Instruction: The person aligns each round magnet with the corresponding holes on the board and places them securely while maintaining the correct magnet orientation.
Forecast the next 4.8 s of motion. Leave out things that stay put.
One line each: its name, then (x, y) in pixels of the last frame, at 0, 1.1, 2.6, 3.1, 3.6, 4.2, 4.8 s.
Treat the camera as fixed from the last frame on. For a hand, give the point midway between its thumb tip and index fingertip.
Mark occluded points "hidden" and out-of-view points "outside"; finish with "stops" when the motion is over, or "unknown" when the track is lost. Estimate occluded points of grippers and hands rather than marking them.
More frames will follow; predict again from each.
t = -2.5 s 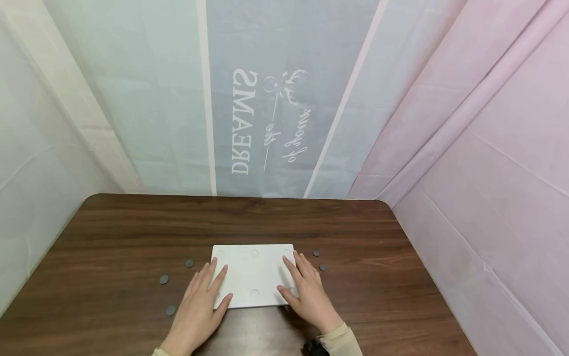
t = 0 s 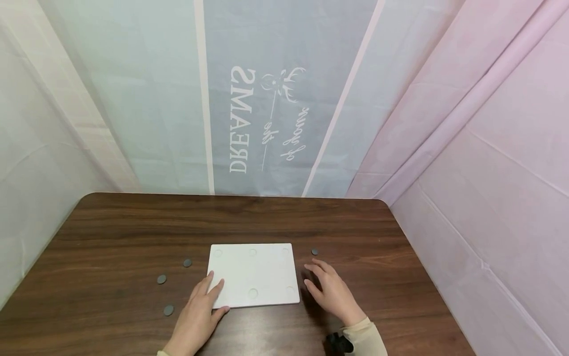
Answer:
round dark gray magnet: hidden hidden (320, 267) (317, 267) (307, 261) (296, 254) (288, 253)
right hand: (309, 276) (317, 270) (323, 273) (322, 271) (313, 263) (300, 256) (293, 253)

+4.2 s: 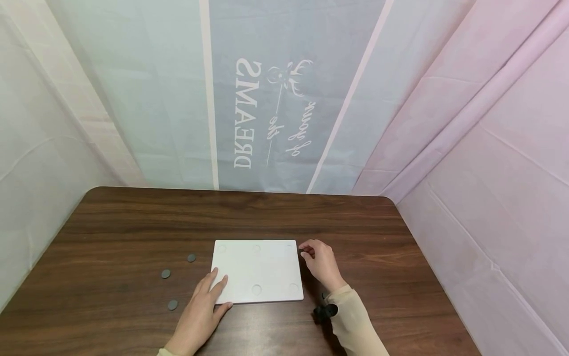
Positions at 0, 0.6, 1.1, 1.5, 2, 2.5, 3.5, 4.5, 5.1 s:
round dark gray magnet: (300, 251) (292, 250) stops
right hand: (305, 253) (297, 250) (294, 248) (292, 248) (292, 248) (297, 248) (316, 252) stops

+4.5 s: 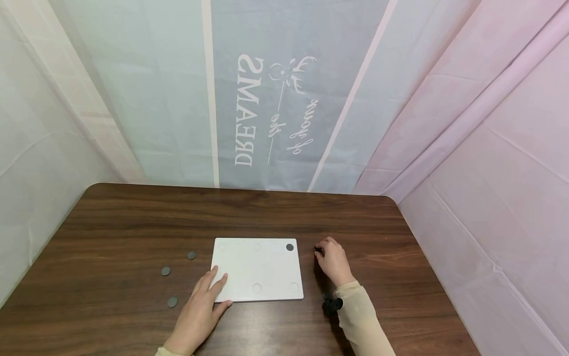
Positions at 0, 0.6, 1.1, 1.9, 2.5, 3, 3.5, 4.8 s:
round dark gray magnet: (318, 250) (316, 248) (311, 247) (299, 246) (289, 245) (280, 246) (272, 247) (257, 246)
right hand: (321, 252) (320, 252) (314, 249) (299, 249) (290, 249) (282, 249) (274, 249) (258, 250)

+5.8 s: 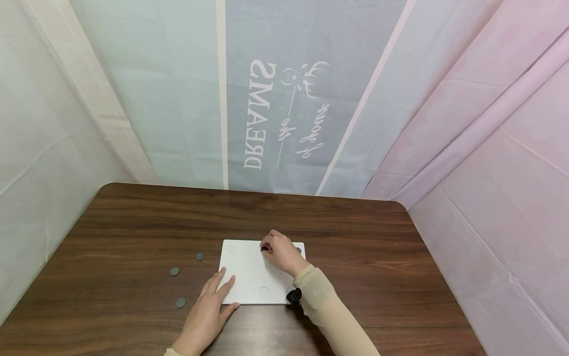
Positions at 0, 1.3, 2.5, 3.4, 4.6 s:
right hand: (265, 251) (288, 265) (317, 277) (330, 295) (333, 308)

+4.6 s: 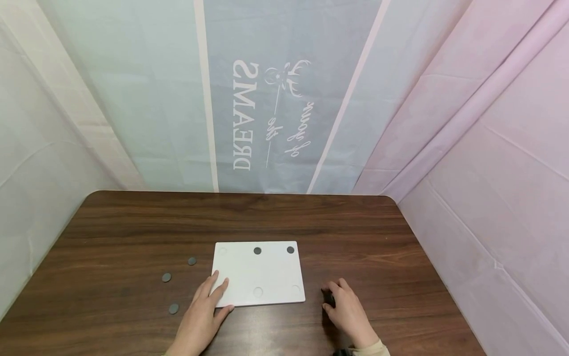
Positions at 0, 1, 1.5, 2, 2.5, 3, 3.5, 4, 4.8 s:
round dark gray magnet: (327, 293) (323, 294) (322, 296) (316, 293) (306, 288) (296, 290) stops
right hand: (327, 303) (328, 303) (327, 302) (322, 298) (311, 291) (302, 292) stops

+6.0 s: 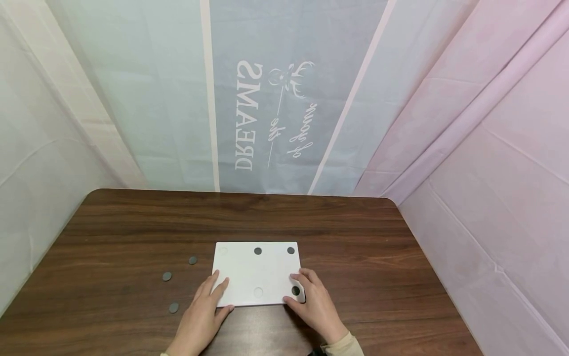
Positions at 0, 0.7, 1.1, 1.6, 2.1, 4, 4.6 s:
left hand: (233, 298) (230, 301) (229, 301) (225, 297) (210, 290) (199, 275) (198, 274)

